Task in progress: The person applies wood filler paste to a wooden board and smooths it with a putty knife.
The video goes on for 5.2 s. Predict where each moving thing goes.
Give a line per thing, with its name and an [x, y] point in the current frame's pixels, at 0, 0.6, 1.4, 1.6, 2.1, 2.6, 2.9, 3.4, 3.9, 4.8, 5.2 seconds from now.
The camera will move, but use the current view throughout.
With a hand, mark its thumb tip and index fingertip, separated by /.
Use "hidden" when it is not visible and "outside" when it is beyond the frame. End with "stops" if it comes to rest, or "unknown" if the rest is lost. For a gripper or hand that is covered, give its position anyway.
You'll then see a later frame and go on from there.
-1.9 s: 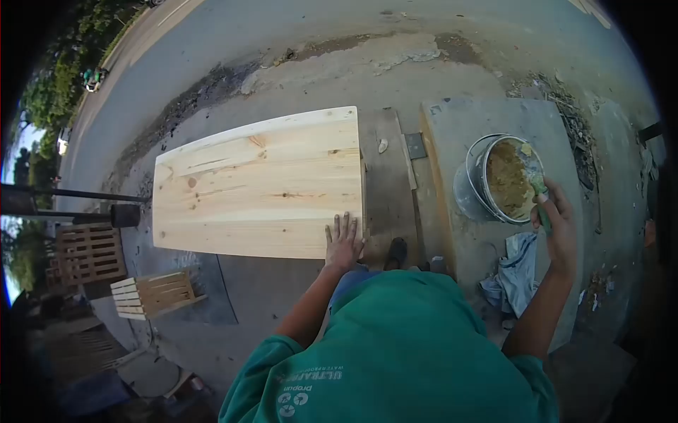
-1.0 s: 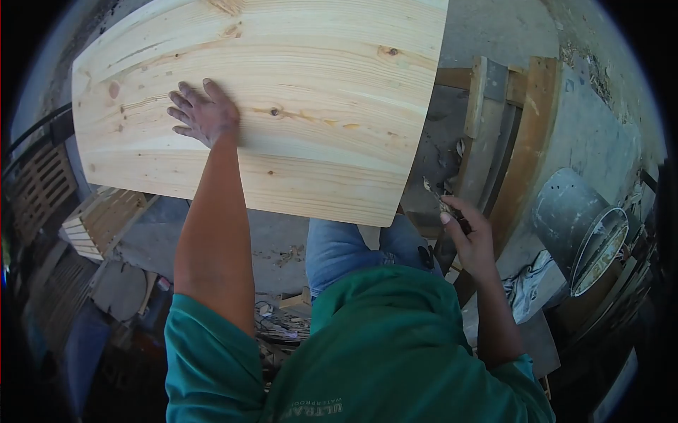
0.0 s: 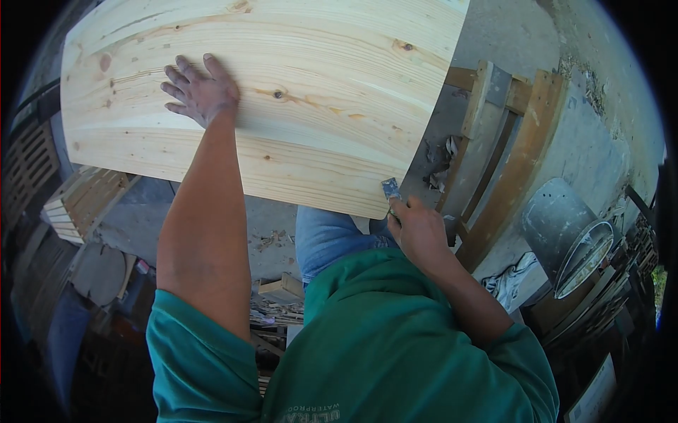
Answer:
green-handled putty knife: [396, 201] [400, 199] [382, 222] [385, 227] [433, 175] [443, 115] [427, 106] [382, 120] [354, 85] [130, 111] [88, 56]
right hand: [392, 219]/[394, 203] [397, 215]/[402, 203] [383, 242]/[383, 225] [386, 247]/[388, 235] [430, 189]/[431, 165] [442, 129]/[442, 108] [423, 118]/[427, 102] [380, 133]/[381, 114] [351, 98]/[351, 80] [124, 102]/[133, 90] [87, 63]/[90, 54]

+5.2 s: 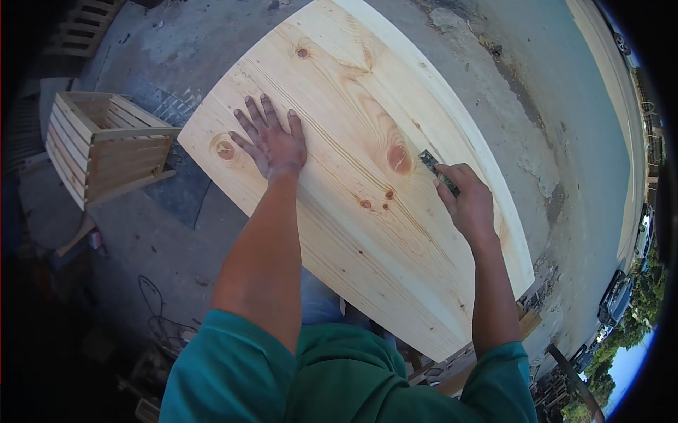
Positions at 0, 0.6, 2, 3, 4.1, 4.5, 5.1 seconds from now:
green-handled putty knife: [441, 173] [406, 133] [429, 168] [420, 163] [445, 174] [455, 204] [470, 180]
right hand: [439, 182]/[440, 169] [411, 138]/[413, 139] [432, 177]/[429, 163] [421, 171]/[422, 162] [447, 186]/[446, 172] [458, 212]/[456, 198] [467, 188]/[468, 173]

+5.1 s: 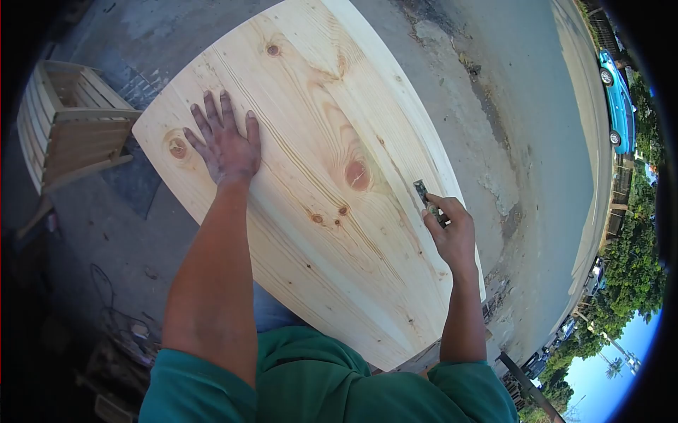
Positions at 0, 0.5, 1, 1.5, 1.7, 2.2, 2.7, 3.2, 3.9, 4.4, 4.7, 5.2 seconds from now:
green-handled putty knife: [430, 204] [421, 187] [407, 99] [417, 96] [407, 82] [412, 90] [407, 77] [411, 109] [411, 86] [408, 100] [413, 133] [369, 138]
right hand: [426, 212]/[428, 197] [415, 195]/[419, 179] [407, 111]/[408, 96] [422, 109]/[419, 97] [411, 95]/[410, 82] [416, 106]/[414, 95] [412, 90]/[410, 76] [412, 124]/[412, 109] [419, 99]/[417, 87] [412, 114]/[411, 101] [422, 148]/[420, 134] [383, 153]/[377, 137]

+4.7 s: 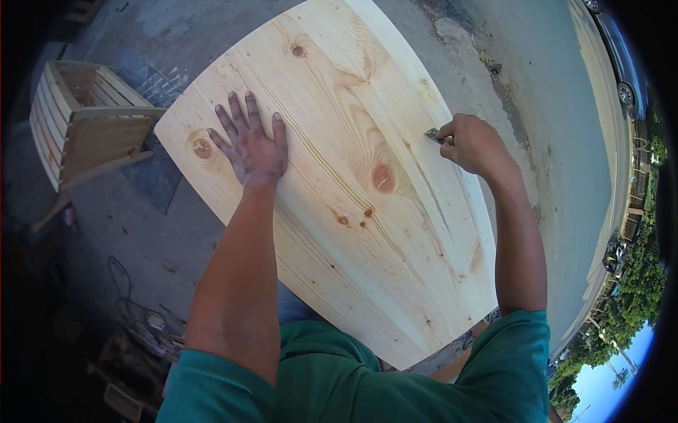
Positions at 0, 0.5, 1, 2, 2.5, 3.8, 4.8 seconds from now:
green-handled putty knife: [440, 139] [397, 143] [423, 212] [334, 91] [295, 52] [306, 30] [301, 59]
right hand: [448, 153]/[446, 139] [410, 158]/[404, 142] [420, 226]/[421, 207] [333, 103]/[336, 85] [291, 63]/[299, 52] [303, 39]/[314, 30] [294, 69]/[305, 60]

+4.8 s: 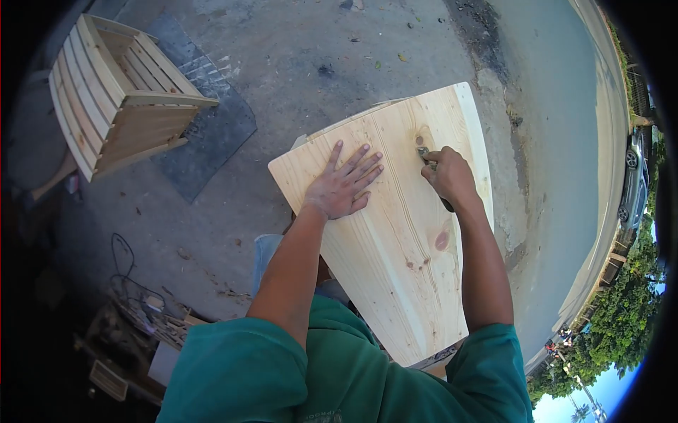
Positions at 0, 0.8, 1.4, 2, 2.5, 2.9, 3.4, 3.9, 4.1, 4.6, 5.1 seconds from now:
green-handled putty knife: [429, 160] [368, 230] [329, 187] [329, 181] [372, 267] [393, 336] [386, 350] [386, 358] [386, 362] [400, 345] [406, 338]
right hand: [426, 169]/[430, 158] [365, 243]/[367, 226] [327, 203]/[328, 184] [325, 198]/[330, 180] [369, 277]/[372, 266] [388, 340]/[392, 333] [380, 354]/[386, 348] [381, 363]/[387, 357] [380, 366]/[386, 361] [396, 350]/[400, 344] [399, 343]/[403, 337]

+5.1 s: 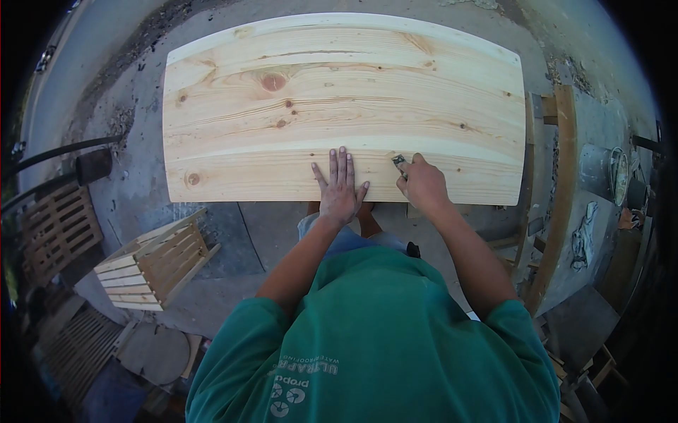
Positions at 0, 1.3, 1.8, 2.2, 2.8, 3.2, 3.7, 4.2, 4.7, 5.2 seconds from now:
green-handled putty knife: [404, 168] [454, 248] [465, 266] [480, 219] [472, 181] [469, 177] [474, 197] [480, 212] [469, 216] [455, 210]
left hand: [367, 182]/[347, 154] [412, 231]/[415, 198] [454, 218]/[462, 190] unknown
right hand: [402, 182]/[403, 171] [451, 257]/[454, 247] [462, 274]/[464, 265] [478, 228]/[483, 216] [470, 189]/[473, 182] [466, 187]/[469, 177] [477, 200]/[472, 193] [475, 211]/[477, 198] [463, 221]/[472, 213] [449, 222]/[454, 206]

